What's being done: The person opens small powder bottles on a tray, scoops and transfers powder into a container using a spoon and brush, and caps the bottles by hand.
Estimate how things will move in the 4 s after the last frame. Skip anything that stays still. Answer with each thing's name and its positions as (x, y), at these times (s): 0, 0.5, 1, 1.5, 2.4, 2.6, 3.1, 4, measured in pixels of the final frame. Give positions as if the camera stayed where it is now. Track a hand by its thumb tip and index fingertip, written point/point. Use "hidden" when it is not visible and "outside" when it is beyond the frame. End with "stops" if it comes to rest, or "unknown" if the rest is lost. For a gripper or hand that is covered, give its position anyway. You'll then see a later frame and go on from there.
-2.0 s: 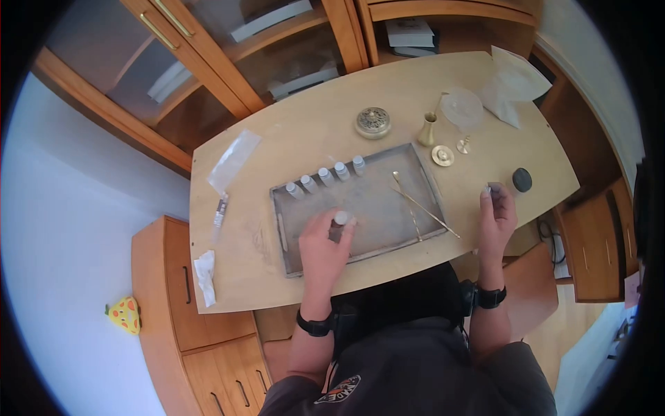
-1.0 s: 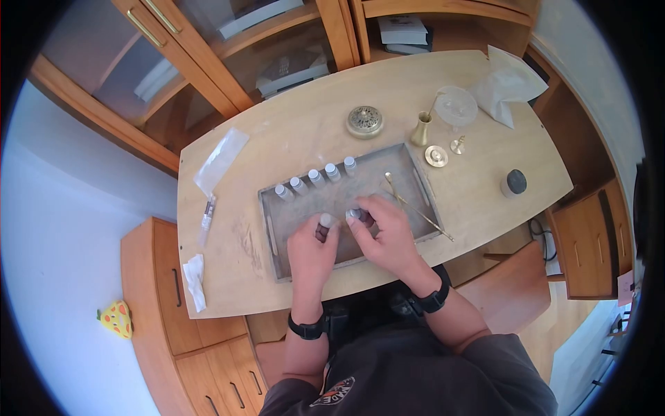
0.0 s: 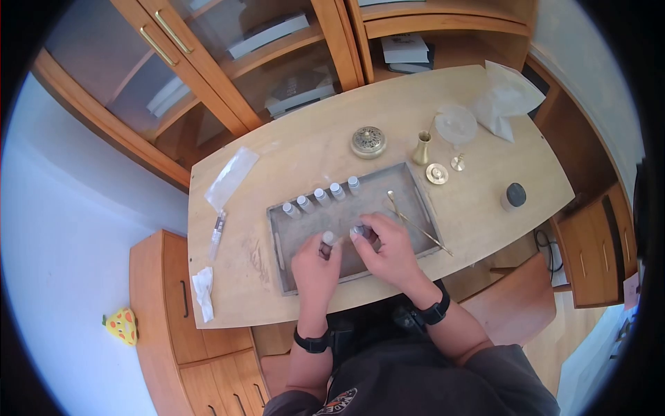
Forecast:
small glass powder bottle: (327, 242) (334, 242) (319, 237) (311, 253) (331, 242) (327, 247) (329, 250) (333, 252)
small silver bottle cap: (357, 232) (356, 231) (359, 228) (361, 221) (347, 235) (347, 236) (355, 236) (345, 243)
left hand: (340, 243)/(331, 245) (340, 244)/(331, 244) (327, 238)/(321, 230) (319, 257)/(313, 244) (336, 246)/(336, 235) (334, 245)/(334, 237) (339, 252)/(336, 237) (343, 255)/(338, 237)
right hand: (356, 237)/(358, 223) (356, 236)/(357, 223) (359, 233)/(361, 221) (365, 228)/(364, 214) (353, 240)/(349, 227) (356, 240)/(348, 229) (355, 238)/(358, 236) (345, 238)/(356, 244)

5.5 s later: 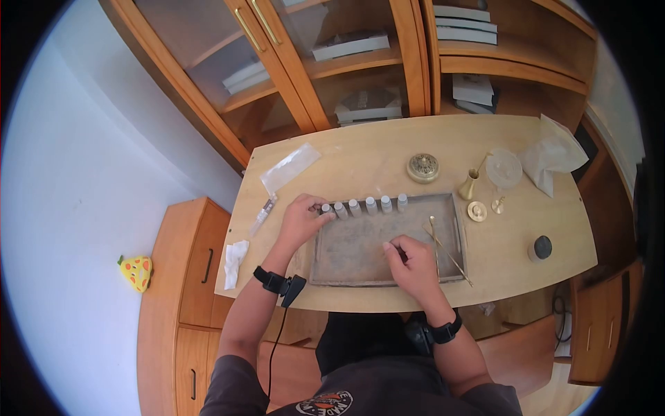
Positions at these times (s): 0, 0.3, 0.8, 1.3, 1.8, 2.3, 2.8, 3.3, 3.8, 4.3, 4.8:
small glass powder bottle: (341, 211) (341, 211) (339, 213) (357, 229) (377, 248) (370, 247) (371, 245) (376, 241) (370, 242) (373, 249) (365, 244)
small silver bottle cap: (339, 206) (339, 206) (336, 208) (387, 250) (391, 244) (386, 245) (388, 244) (501, 229) (496, 234) (503, 247) (500, 248)
left hand: (331, 219)/(325, 204) (335, 219)/(329, 197) (337, 220)/(335, 205) (379, 261)/(385, 243) (377, 257)/(375, 240) (369, 252)/(368, 241) (366, 250)/(367, 240) (378, 245)/(372, 233) (380, 245)/(373, 236) (382, 251)/(375, 245) (374, 244)/(367, 240)

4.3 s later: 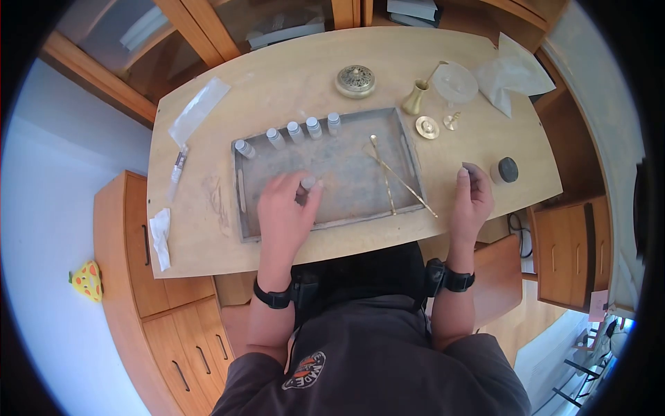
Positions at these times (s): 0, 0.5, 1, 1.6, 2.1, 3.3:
small glass powder bottle: (306, 186) (295, 182) (296, 185) (292, 181) (292, 167) (301, 185)
small silver bottle cap: (465, 170) (462, 171) (462, 171) (460, 173) (472, 166) (343, 178)
left hand: (318, 187)/(308, 181) (307, 180)/(297, 176) (306, 182)/(297, 181) (307, 180)/(297, 178) (285, 179)/(282, 162) (312, 190)/(304, 176)
right hand: (462, 171)/(463, 165) (460, 172)/(461, 166) (459, 173)/(460, 167) (458, 173)/(458, 167) (467, 169)/(468, 158) (345, 188)/(345, 169)

